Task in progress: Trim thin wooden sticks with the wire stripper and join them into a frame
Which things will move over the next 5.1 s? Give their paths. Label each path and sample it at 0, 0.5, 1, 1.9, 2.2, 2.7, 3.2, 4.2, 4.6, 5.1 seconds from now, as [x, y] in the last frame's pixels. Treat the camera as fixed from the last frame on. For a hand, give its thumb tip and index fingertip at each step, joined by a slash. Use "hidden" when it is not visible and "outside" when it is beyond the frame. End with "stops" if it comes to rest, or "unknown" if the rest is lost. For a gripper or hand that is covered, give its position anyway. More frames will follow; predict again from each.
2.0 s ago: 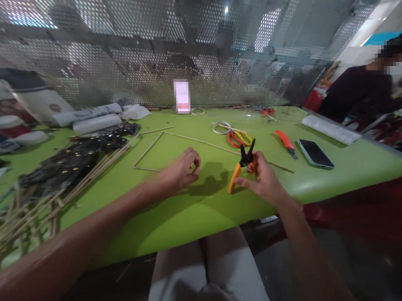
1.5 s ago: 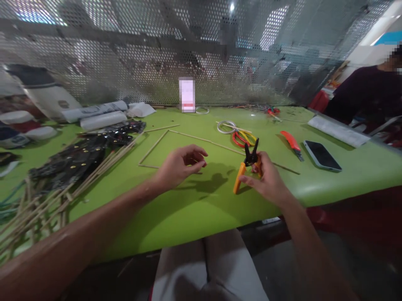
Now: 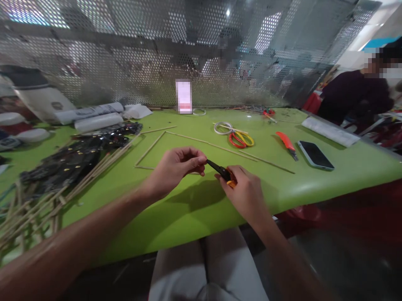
left hand: [209, 159]/[205, 163] [208, 161]/[204, 163] [208, 164]/[204, 165] [203, 164]/[208, 165] [200, 167]/[208, 167] [202, 167]/[210, 167] [205, 169]/[207, 170] [204, 167]/[207, 170] [196, 174]/[196, 173] [196, 172]/[196, 173]
right hand: [219, 176]/[224, 173] [219, 177]/[224, 175] [218, 177]/[225, 180] [224, 181]/[225, 177] [224, 181]/[223, 175] [222, 178]/[223, 178] [221, 178]/[229, 184] [218, 181]/[231, 182] [225, 183]/[234, 172] [219, 185]/[222, 172]

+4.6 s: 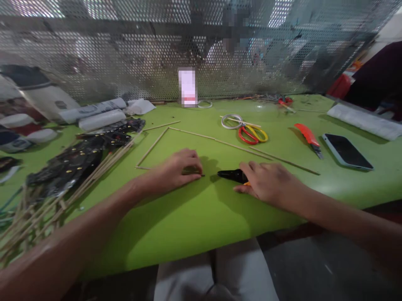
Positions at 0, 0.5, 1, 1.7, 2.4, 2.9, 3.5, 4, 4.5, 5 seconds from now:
orange-handled wire stripper: [242, 176] [233, 178] [236, 178] [237, 178] [233, 180] [233, 179] [235, 176] [234, 177] [236, 176] [233, 171]
left hand: [201, 176]/[201, 175] [201, 173]/[201, 174] [204, 176]/[206, 176] [205, 173]/[212, 174] [203, 176]/[206, 178] [205, 174]/[211, 176] [206, 175]/[208, 179] [204, 174]/[208, 173] [207, 172]/[210, 174] [201, 167]/[207, 168]
right hand: [234, 186]/[245, 173] [227, 188]/[230, 172] [231, 187]/[229, 170] [233, 189]/[232, 171] [229, 187]/[232, 173] [229, 185]/[229, 172] [230, 184]/[226, 171] [229, 185]/[227, 171] [231, 185]/[226, 170] [232, 175]/[227, 180]

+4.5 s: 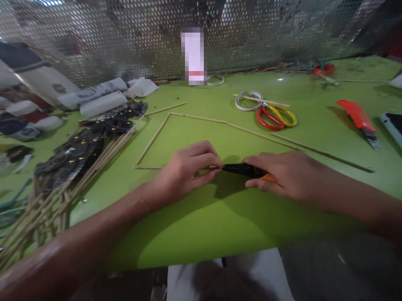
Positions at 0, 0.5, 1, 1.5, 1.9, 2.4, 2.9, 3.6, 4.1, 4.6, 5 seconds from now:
orange-handled wire stripper: [254, 171] [254, 169] [229, 170] [226, 165] [227, 165] [229, 170] [228, 165] [250, 147] [235, 143] [236, 143] [232, 145]
left hand: [217, 167]/[222, 170] [210, 162]/[217, 164] [194, 152]/[194, 157] [195, 156]/[199, 158] [191, 154]/[197, 155] [197, 154]/[197, 159] [204, 155]/[205, 156] [202, 153]/[204, 151] [193, 140]/[207, 144] [195, 136]/[191, 161] [195, 134]/[204, 151]
right hand: [247, 183]/[240, 163] [253, 176]/[244, 179] [230, 175]/[232, 199] [222, 177]/[224, 178] [213, 180]/[227, 157] [214, 184]/[227, 167] [225, 173]/[229, 178] [248, 153]/[249, 164] [235, 160]/[219, 145] [232, 156]/[224, 143] [232, 155]/[227, 163]

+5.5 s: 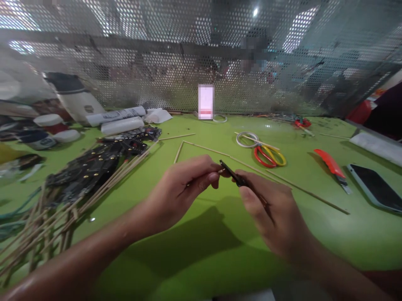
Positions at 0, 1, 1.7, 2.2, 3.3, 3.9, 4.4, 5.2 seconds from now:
orange-handled wire stripper: [239, 181] [242, 169] [250, 170] [247, 171] [245, 169] [238, 165] [246, 168] [235, 165]
left hand: [216, 174]/[217, 187] [213, 174]/[214, 180] [215, 173]/[210, 192] [213, 176]/[214, 182] [212, 173]/[204, 189] [206, 169]/[207, 172] [216, 173]/[204, 193] [209, 168]/[206, 178]
right hand: [240, 189]/[232, 186] [241, 178]/[235, 174] [250, 179]/[245, 182] [247, 179]/[239, 181] [246, 176]/[239, 173] [241, 172]/[243, 189] [245, 175]/[236, 164] [234, 170]/[239, 187]

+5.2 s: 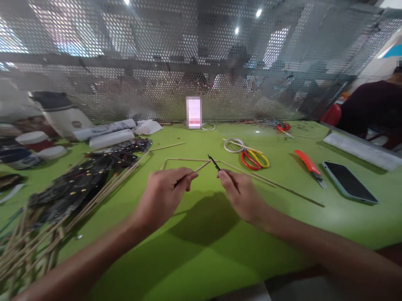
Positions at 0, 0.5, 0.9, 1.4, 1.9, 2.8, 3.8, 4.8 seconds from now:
left hand: [194, 174]/[193, 184] [202, 179]/[194, 194] [193, 178]/[195, 179] [198, 178]/[194, 195] [195, 180]/[195, 178] [195, 180]/[195, 183] [192, 182]/[197, 180] [186, 182]/[196, 175]
right hand: [218, 174]/[224, 189] [223, 178]/[218, 178] [216, 173]/[225, 193] [224, 180]/[218, 175] [216, 176]/[222, 194] [217, 177]/[222, 192] [215, 176]/[219, 192] [213, 173]/[224, 192]

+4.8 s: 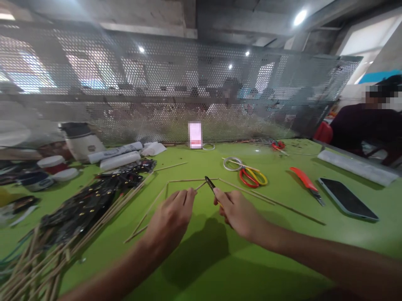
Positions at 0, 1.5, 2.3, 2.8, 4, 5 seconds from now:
left hand: [187, 201]/[196, 194] [202, 193]/[196, 208] [199, 196]/[188, 213] [190, 193]/[192, 193] [180, 197]/[191, 193] [188, 196]/[193, 196]
right hand: [211, 191]/[223, 210] [218, 195]/[217, 200] [218, 198]/[215, 201] [212, 193]/[214, 203] [209, 190]/[220, 209] [209, 191]/[220, 208]

